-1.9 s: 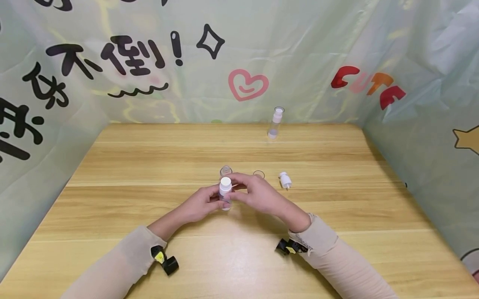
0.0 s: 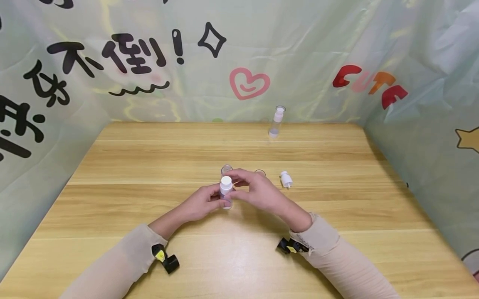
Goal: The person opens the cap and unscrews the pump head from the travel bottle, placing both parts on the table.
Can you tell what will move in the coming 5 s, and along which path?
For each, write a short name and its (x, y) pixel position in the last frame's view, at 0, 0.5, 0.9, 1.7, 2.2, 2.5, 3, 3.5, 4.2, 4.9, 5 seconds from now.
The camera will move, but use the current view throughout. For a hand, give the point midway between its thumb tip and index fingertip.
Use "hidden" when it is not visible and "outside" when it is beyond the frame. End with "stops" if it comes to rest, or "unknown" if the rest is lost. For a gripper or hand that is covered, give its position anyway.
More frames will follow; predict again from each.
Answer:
white pump head: (226, 184) (226, 183) (227, 183) (227, 183) (226, 184) (227, 184) (230, 180) (236, 173) (250, 168) (265, 172) (267, 173)
right hand: (228, 187) (225, 188) (227, 187) (228, 186) (224, 189) (226, 188) (227, 185) (234, 177) (250, 172) (266, 174) (268, 175)

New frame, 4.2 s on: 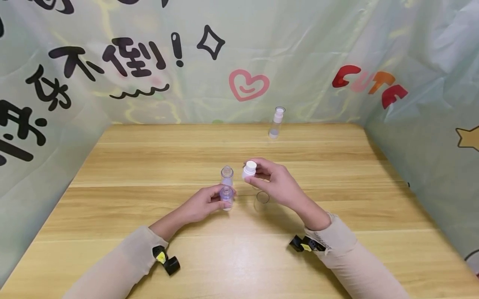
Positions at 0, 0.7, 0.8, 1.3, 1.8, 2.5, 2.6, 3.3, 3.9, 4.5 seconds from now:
white pump head: (249, 169) (264, 173) (266, 174) (277, 180) (285, 182) (290, 189) (291, 191) (295, 199) stops
right hand: (249, 173) (265, 175) (268, 176) (279, 181) (287, 183) (292, 188) (293, 190) (297, 198) stops

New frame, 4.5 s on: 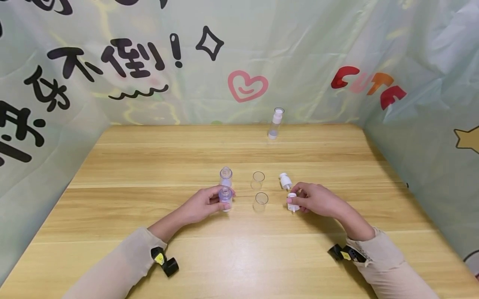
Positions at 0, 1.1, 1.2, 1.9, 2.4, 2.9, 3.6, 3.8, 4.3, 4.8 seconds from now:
right hand: (293, 199) (300, 183) (301, 179) (295, 145) (291, 129) (288, 118) (283, 115) (283, 112) (280, 113) (280, 116)

